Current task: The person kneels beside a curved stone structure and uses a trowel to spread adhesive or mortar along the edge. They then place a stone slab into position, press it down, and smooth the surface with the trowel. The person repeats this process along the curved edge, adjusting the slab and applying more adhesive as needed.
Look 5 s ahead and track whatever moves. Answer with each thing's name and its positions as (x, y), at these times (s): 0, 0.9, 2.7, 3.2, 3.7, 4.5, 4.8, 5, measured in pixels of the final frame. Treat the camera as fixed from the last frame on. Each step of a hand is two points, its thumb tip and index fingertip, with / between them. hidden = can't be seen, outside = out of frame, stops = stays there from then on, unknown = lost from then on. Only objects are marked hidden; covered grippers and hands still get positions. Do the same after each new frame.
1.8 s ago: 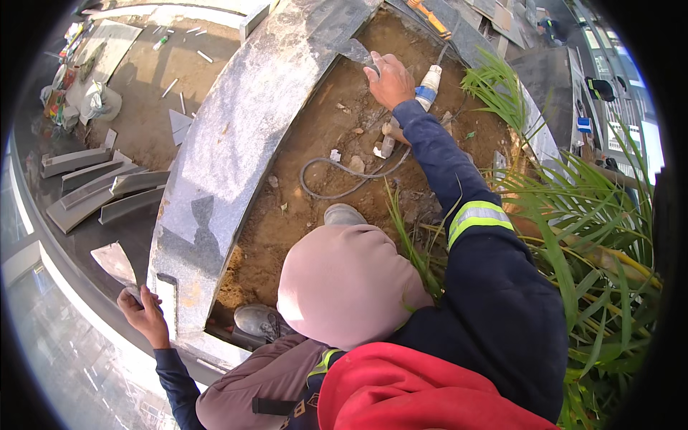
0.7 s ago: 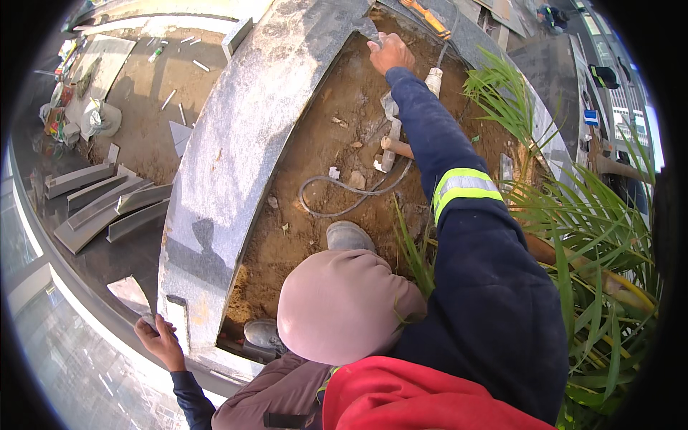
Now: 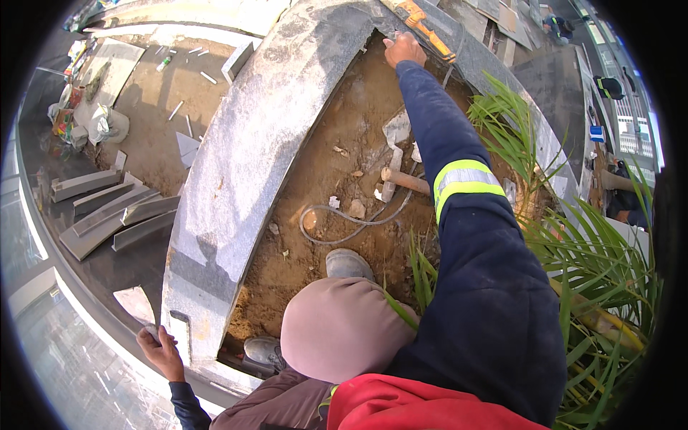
wide putty knife with dark handle: (143, 316) (142, 308) (177, 243) (180, 276) (174, 257) (145, 244) (163, 241) (157, 252)
narrow putty knife with pale handle: (391, 34) (360, 68) (185, 237) (165, 245) (245, 204) (242, 191) (231, 194) (333, 99)
left hand: (159, 327)/(152, 328) (157, 321)/(150, 322) (187, 286)/(196, 270) (173, 313)/(206, 289) (171, 286)/(201, 268) (157, 264)/(170, 257) (162, 267)/(183, 242) (157, 274)/(171, 246)
right hand: (385, 39)/(397, 35) (360, 75)/(353, 76) (200, 269)/(198, 242) (186, 250)/(181, 271) (254, 239)/(249, 217) (253, 228)/(248, 208) (254, 210)/(244, 187) (337, 113)/(339, 100)

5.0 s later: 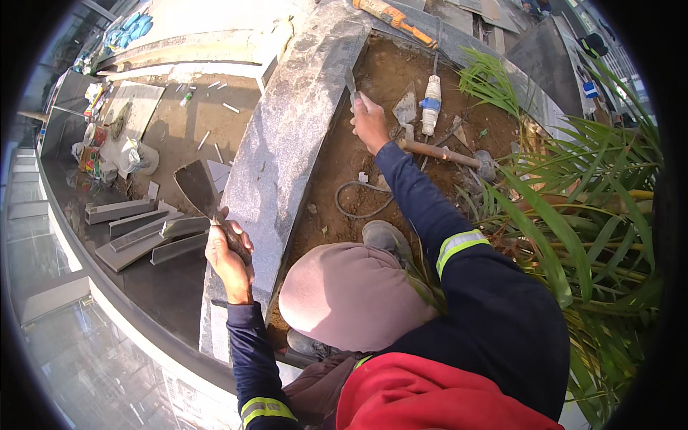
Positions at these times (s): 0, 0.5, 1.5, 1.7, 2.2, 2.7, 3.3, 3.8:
wide putty knife with dark handle: (210, 209) (104, 269) (132, 351) (131, 352) (136, 362) (137, 348) stops
narrow putty knife with pale handle: (353, 90) (369, 67) (375, 54) (377, 54) (388, 41) (373, 50) (362, 67) (359, 77)
left hand: (209, 226)/(223, 207) (105, 288)/(114, 273) (135, 359)/(138, 346) (136, 359)/(139, 345) (140, 369)/(144, 355) (141, 358)/(145, 345) stops
right hand: (357, 99)/(358, 92) (366, 76)/(369, 71) (375, 60)/(377, 56) (382, 57)/(384, 54) (390, 44)/(393, 38) (379, 54)/(380, 50) (371, 70)/(370, 63) (367, 83)/(367, 73)

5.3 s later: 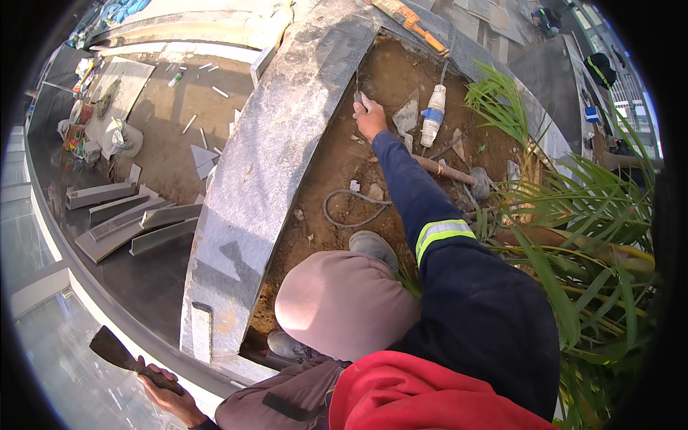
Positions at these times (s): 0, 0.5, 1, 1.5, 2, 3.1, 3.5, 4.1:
wide putty knife with dark handle: (129, 361) (136, 368) (137, 362) (136, 361) (134, 345) (231, 186) (240, 179) (245, 176)
narrow putty knife with pale handle: (358, 91) (372, 126) (364, 90) (373, 56) (369, 68) (217, 118) (233, 131) (230, 134)
left hand: (136, 376)/(137, 356) (145, 384)/(145, 362) (144, 378)/(145, 358) (144, 375)/(147, 358) (143, 358)/(148, 341) (235, 226)/(253, 216) (245, 215)/(259, 218) (242, 215)/(255, 215)
right hand: (354, 104)/(358, 95) (368, 130)/(374, 120) (366, 102)/(369, 92) (371, 61)/(377, 55) (376, 73)/(366, 71) (253, 159)/(235, 114) (264, 169)/(248, 128) (263, 185)/(248, 146)

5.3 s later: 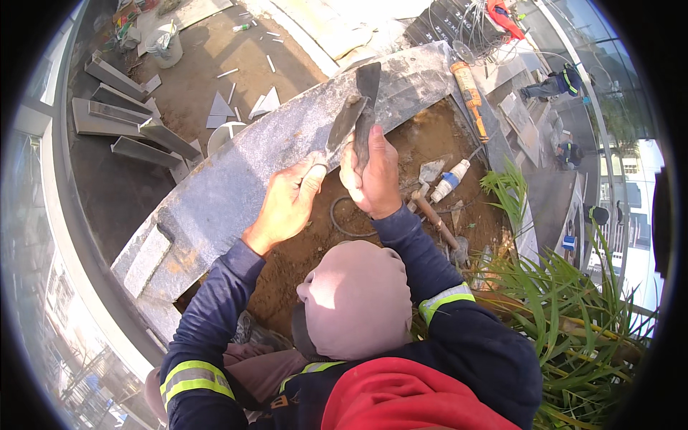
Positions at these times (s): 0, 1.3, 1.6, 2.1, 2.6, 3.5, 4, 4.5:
wide putty knife with dark handle: (337, 138) (330, 135) (297, 118) (330, 140) (324, 135) (241, 102) (238, 120) (294, 177)
narrow putty knife with pale handle: (365, 111) (358, 110) (364, 121) (365, 110) (348, 131) (244, 110) (313, 99) (336, 156)
left hand: (318, 161)/(314, 184) (313, 158)/(311, 162) (289, 147)/(285, 166) (311, 168)/(301, 159) (317, 162)/(309, 181) (262, 135)/(250, 126) (257, 141)/(253, 140) (294, 183)/(304, 190)
right hand: (382, 134)/(351, 150) (342, 149)/(351, 120) (357, 153)/(363, 129) (349, 140)/(353, 123) (345, 154)/(350, 122) (275, 135)/(274, 95) (317, 115)/(314, 95) (345, 166)/(341, 152)

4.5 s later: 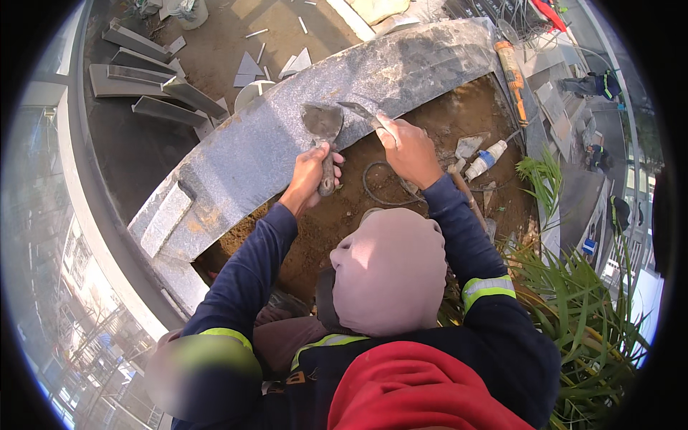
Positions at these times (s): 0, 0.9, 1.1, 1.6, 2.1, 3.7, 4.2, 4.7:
wide putty knife with dark handle: (325, 138) (334, 146) (330, 146) (334, 145) (334, 143) (205, 26) (164, 91) (158, 97)
narrow putty knife with pale handle: (372, 118) (338, 133) (336, 151) (324, 124) (347, 113) (427, 120) (414, 142) (392, 142)
left hand: (324, 144)/(334, 152) (338, 155)/(349, 168) (337, 154)/(349, 168) (339, 153)/(348, 168) (341, 152)/(352, 166) (210, 38)/(227, 47) (175, 101)/(185, 105) (165, 110)/(175, 115)
right hand: (381, 130)/(377, 115) (342, 143)/(343, 130) (341, 150)/(344, 139) (336, 143)/(335, 131) (358, 141)/(359, 128) (431, 131)/(434, 133) (416, 152)/(419, 142) (398, 151)/(378, 153)

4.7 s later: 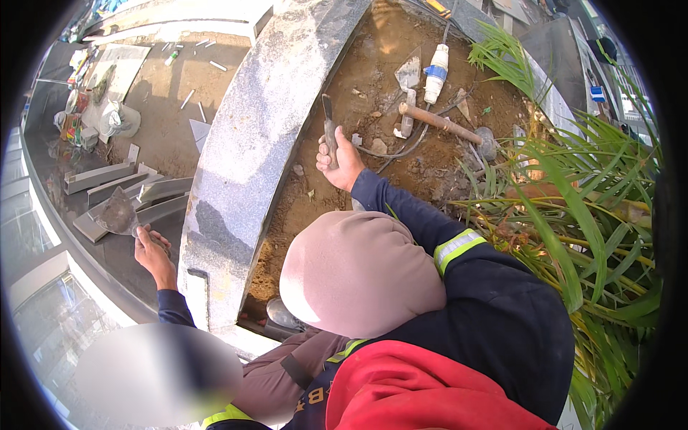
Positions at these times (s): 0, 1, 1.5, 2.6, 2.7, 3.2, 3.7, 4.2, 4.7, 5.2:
wide putty knife with dark handle: (128, 224) (123, 239) (122, 240) hidden hidden hidden hidden (167, 332) (236, 355) (235, 354)
narrow putty knife with pale handle: (329, 123) (367, 48) (342, 90) (254, 279) (252, 287) (247, 303) (245, 311) (225, 203) (224, 197) (224, 197)
left hand: (138, 229)/(149, 225) (135, 236)/(146, 242) (134, 237)/(147, 246) (119, 257)/(130, 260) (117, 255)/(128, 257) (120, 276)/(133, 277) (125, 286)/(136, 287) (178, 328)/(174, 331) (255, 325)/(234, 327) (241, 302)/(229, 287)
right hand: (341, 126)/(323, 141) (371, 47)/(359, 57) (352, 94)/(353, 83) (267, 276)/(272, 263) (265, 282)/(269, 270) (259, 300)/(262, 287) (257, 309)/(258, 294) (243, 202)/(234, 183) (260, 214)/(234, 208) (258, 245)/(238, 241)

